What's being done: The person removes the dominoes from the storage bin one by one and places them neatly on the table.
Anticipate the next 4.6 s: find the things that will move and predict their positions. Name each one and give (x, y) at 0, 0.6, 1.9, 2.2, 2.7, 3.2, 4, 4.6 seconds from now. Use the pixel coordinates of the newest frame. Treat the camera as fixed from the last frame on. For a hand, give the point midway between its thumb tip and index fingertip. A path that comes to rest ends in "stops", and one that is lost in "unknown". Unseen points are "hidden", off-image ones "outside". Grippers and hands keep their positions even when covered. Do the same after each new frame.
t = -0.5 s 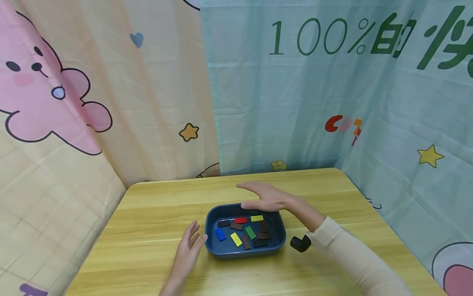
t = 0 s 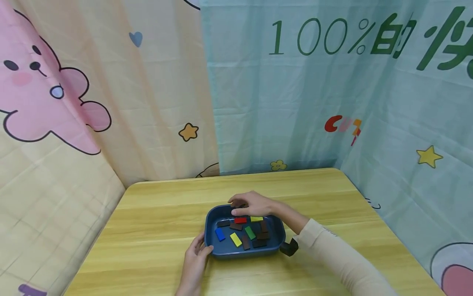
black domino: (224, 223) (224, 223) (220, 224) (220, 225) (224, 218) (228, 214) (242, 208) (247, 201)
right hand: (227, 209) (219, 220) (223, 228) (222, 226) (222, 221) (227, 218) (240, 213) (250, 207)

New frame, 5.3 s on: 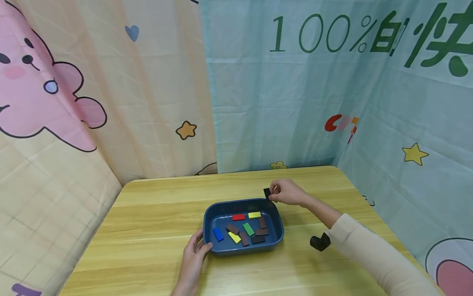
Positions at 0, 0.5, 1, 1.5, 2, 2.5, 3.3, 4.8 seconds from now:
black domino: (267, 193) (282, 199) (289, 205) stops
right hand: (269, 198) (283, 202) (291, 210) (293, 212) (295, 212) (294, 211) (269, 199) (218, 215)

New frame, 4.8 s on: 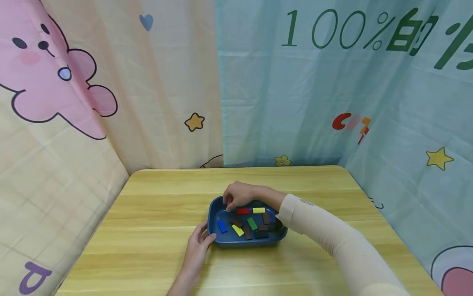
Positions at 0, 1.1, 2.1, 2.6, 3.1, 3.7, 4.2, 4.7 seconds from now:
blue domino: (222, 226) (222, 225) (235, 214) (247, 207) (260, 204) (277, 201) (294, 200) (309, 207)
right hand: (223, 209) (218, 226) (231, 210) (244, 205) (257, 201) (274, 197) (291, 198) (307, 204)

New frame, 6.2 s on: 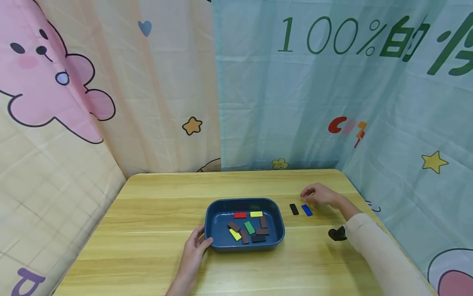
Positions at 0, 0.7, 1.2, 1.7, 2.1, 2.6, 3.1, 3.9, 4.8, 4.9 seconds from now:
brown domino: (234, 226) (234, 226) (234, 226) (234, 226) (234, 226) (234, 226) (233, 224) (235, 215) (259, 199) (263, 197)
right hand: (302, 199) (285, 195) (269, 198) (251, 203) (239, 211) (230, 224) (229, 226) (230, 214) (254, 197) (259, 196)

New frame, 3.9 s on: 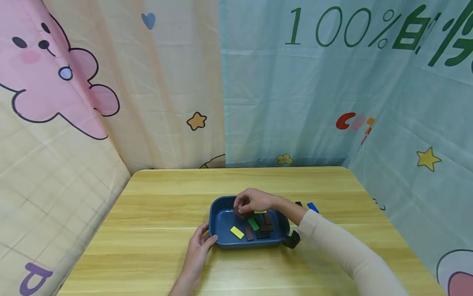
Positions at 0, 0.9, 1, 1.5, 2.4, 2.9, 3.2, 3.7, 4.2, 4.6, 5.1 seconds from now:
brown domino: (239, 213) (264, 197) (268, 195) (285, 193) (315, 198) (324, 205) stops
right hand: (235, 212) (259, 195) (263, 194) (280, 192) (312, 196) (321, 201) (323, 203) (323, 204) (323, 203) (320, 198) (304, 195)

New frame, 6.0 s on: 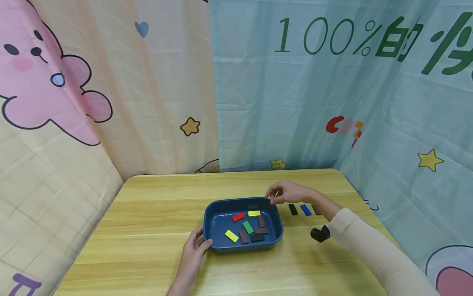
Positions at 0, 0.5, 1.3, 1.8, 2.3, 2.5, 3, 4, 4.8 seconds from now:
yellow domino: (231, 236) (231, 236) (231, 236) (231, 236) (231, 236) (231, 233) (231, 229) (237, 209) (259, 202)
right hand: (267, 201) (250, 204) (225, 219) (226, 231) (228, 235) (228, 233) (226, 229) (231, 208) (254, 200)

